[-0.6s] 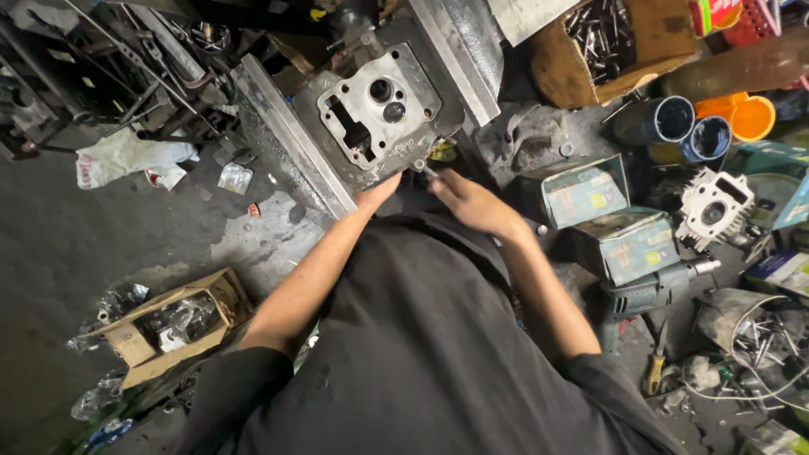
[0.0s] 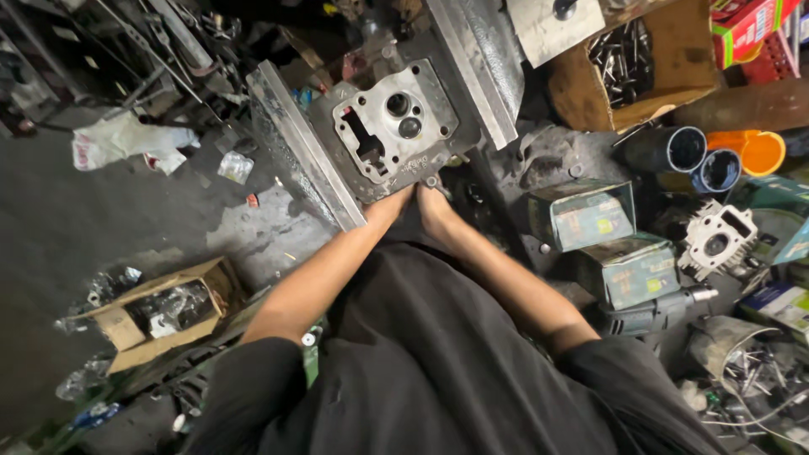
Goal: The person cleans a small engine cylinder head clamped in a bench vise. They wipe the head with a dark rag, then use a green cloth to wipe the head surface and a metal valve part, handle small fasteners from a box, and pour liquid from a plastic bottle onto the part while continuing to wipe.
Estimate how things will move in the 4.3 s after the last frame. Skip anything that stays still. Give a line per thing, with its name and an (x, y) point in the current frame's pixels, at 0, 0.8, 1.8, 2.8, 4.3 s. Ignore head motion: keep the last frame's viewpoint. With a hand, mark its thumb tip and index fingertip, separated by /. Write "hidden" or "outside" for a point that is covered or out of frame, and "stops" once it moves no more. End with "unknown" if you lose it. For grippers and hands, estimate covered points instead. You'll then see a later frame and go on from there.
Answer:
left hand: (413, 168)/(412, 153) (418, 168)/(413, 154) (428, 184)/(426, 173) (426, 170)/(417, 159) (419, 182)/(421, 176)
right hand: (422, 153)/(411, 145) (430, 170)/(418, 166) (425, 157)/(412, 160) (426, 171)/(420, 166) (417, 165)/(412, 154)

